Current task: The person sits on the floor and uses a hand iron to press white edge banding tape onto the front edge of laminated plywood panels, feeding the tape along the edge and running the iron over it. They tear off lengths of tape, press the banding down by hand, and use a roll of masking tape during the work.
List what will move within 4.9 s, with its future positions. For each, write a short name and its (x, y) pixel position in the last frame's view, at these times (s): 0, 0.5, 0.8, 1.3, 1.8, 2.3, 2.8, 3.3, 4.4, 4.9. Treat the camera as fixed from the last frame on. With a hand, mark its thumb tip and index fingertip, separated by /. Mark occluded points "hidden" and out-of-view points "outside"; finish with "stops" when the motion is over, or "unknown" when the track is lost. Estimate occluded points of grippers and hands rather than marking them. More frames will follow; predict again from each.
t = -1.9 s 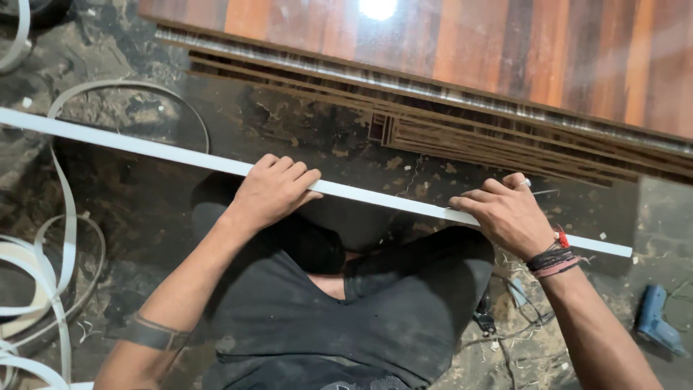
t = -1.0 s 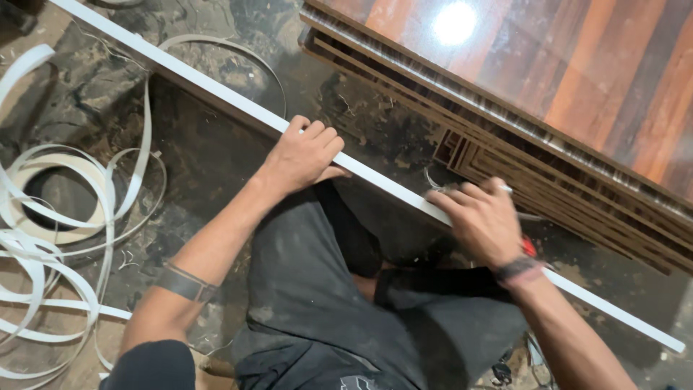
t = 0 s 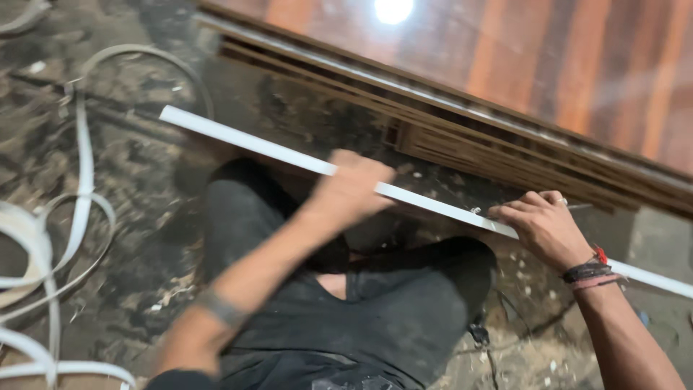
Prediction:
laminated panel with white banded edge: (466, 220) (467, 232) (437, 232) (336, 213) (319, 203) (449, 235) (624, 257) outside (619, 225) (619, 225)
thin metal trimming blade: (531, 209) (458, 185) (448, 185) (285, 117) (260, 105) (374, 172) (530, 222) (639, 263) hidden hidden
roll of masking tape: hidden hidden hidden hidden hidden hidden hidden hidden (527, 18) (469, 217)
left hand: (394, 202)/(384, 181) (349, 195)/(328, 173) (252, 161)/(215, 111) (239, 150)/(167, 89) (223, 147)/(163, 92) (203, 141)/(190, 120) (372, 205)/(365, 194) (499, 220)/(499, 215) (474, 69)/(516, 30) (458, 213)/(464, 203)
right hand: (510, 225)/(488, 212) (436, 207)/(414, 193) (418, 202)/(398, 186) (248, 134)/(231, 127) (222, 118)/(215, 113) (335, 190)/(337, 170) (495, 225)/(488, 200) (604, 235)/(616, 219) (424, 326)/(429, 322) (475, 284)/(496, 262)

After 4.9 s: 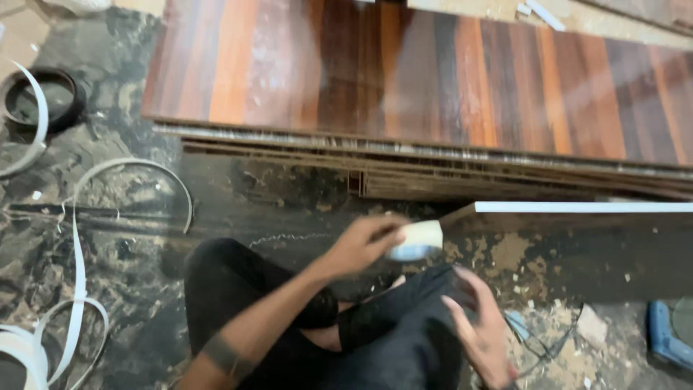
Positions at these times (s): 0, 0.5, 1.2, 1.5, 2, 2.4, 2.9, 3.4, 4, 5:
roll of masking tape: (416, 241) (372, 276) (364, 276) (361, 268) (355, 302) (352, 306) (352, 295) (350, 293) (350, 296) (356, 298)
left hand: (404, 239)/(410, 229) (353, 271)/(363, 252) (354, 273)/(353, 257) (346, 289)/(328, 245) (355, 277)/(353, 295) (364, 277)/(358, 298) (373, 258)/(366, 282) (375, 257)/(367, 272) (377, 258)/(364, 272) (379, 257)/(354, 280)
right hand: (450, 304)/(462, 278) (402, 282)/(395, 262) (378, 295)/(392, 252) (400, 280)/(408, 258) (390, 309)/(390, 291) (382, 320)/(381, 299) (380, 312)/(385, 291) (377, 306)/(382, 294) (382, 300)/(380, 289) (384, 300)/(385, 294)

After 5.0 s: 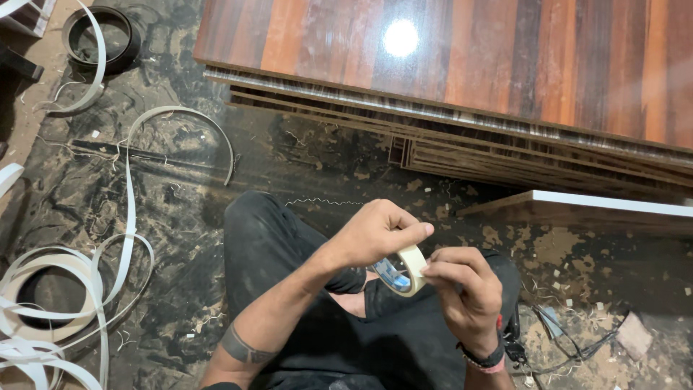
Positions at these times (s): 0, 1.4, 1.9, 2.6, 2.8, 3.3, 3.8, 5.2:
laminated panel with white banded edge: (612, 211) (625, 210) (634, 210) (666, 218) (673, 220) (685, 222) outside hidden
roll of masking tape: (403, 268) (212, 293) (206, 281) stops
red-brown striped laminated panel: (476, 56) (476, 56) (476, 56) (476, 56) (476, 56) (476, 56) (476, 56) (539, 26)
left hand: (427, 229)/(397, 249) (198, 250)/(200, 264) (210, 197)/(200, 188) (282, 209)/(279, 195) (283, 209)/(280, 195) (286, 208)/(283, 197) (288, 207)/(285, 195) (345, 76)/(356, 46)
right hand: (427, 274)/(430, 268) (500, 195)/(522, 178) (525, 191)/(550, 176) (584, 195)/(616, 185) (585, 197)/(617, 187) (589, 197)/(628, 184) (579, 173)/(655, 128) (598, 138)/(597, 107)

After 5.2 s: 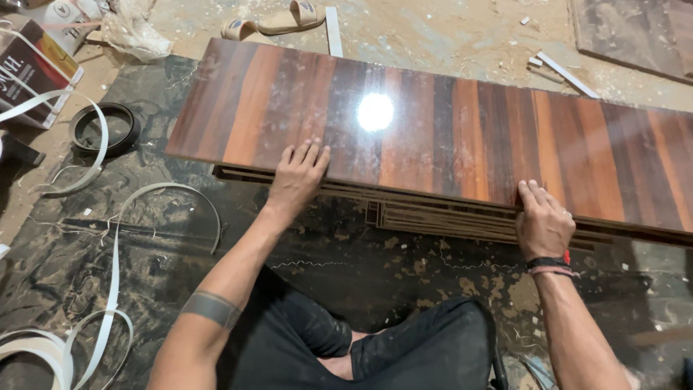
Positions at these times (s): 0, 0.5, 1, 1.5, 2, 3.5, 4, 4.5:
red-brown striped laminated panel: (449, 135) (440, 142) (424, 173) (425, 183) (419, 192) (440, 246) (329, 217) (331, 218)
left hand: (319, 163)/(328, 140) (309, 177)/(313, 156) (342, 263)/(336, 258) (356, 220)/(368, 214) (353, 227)/(372, 224) (349, 230)/(374, 222) (346, 235)/(364, 227) (359, 231)/(367, 228)
right hand: (528, 202)/(522, 178) (526, 206)/(517, 173) (522, 240)/(514, 210) (477, 218)/(504, 161) (461, 161)/(484, 130) (515, 240)/(550, 218) (517, 240)/(536, 208) (508, 238)/(526, 213)

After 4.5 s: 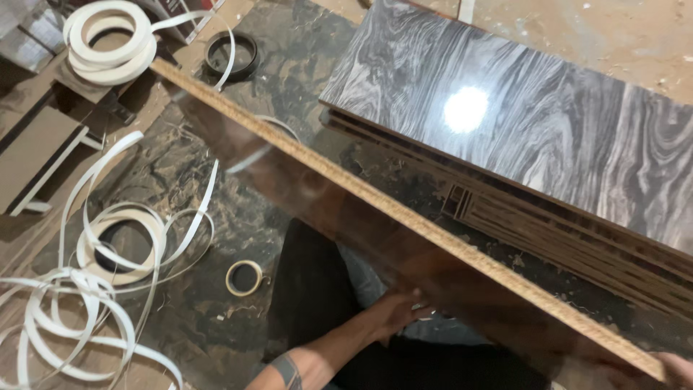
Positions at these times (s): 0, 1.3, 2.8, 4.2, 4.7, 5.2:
roll of masking tape: (245, 278) (245, 278) (245, 278) (345, 261) (349, 240) (318, 229)
red-brown striped laminated panel: (401, 244) (415, 261) (429, 260) (433, 249) stops
long white edge banding strip: (214, 168) (258, 126) (240, 158) (220, 215) stops
left hand: (429, 277)/(437, 272) (311, 140)/(318, 138) (261, 169)/(267, 164) (306, 273)/(304, 234) (315, 246)/(303, 203) (309, 184)/(311, 168)
right hand: (607, 353)/(645, 336) (516, 310)/(530, 291) (525, 297)/(531, 283) (352, 257)/(358, 227) (312, 268)/(327, 236) (302, 215)/(294, 210)

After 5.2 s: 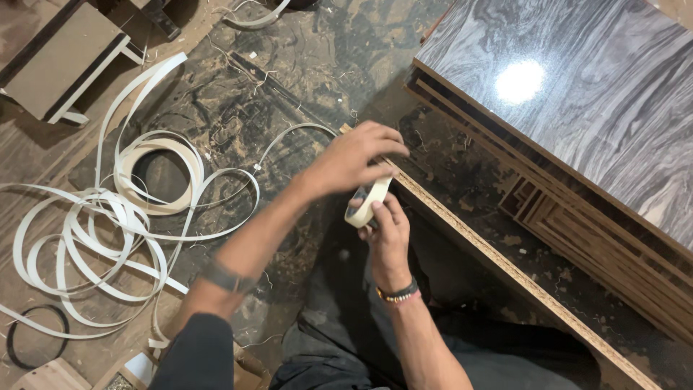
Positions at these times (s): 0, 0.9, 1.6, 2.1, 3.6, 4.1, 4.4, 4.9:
roll of masking tape: (367, 203) (365, 188) (391, 159) (390, 160) (536, 328) (584, 367) outside outside
red-brown striped laminated panel: (498, 265) (498, 265) (498, 265) (498, 265) (537, 299) stops
left hand: (399, 173)/(405, 153) (399, 156)/(399, 153) (403, 134)/(417, 126) (418, 136)/(415, 126) (471, 223)/(473, 212) (579, 332)/(600, 318) outside outside
right hand: (378, 204)/(368, 194) (387, 172)/(373, 175) (408, 143)/(395, 150) (414, 139)/(392, 146) (541, 349)/(538, 329) (580, 389)/(591, 366) outside/(612, 389) outside

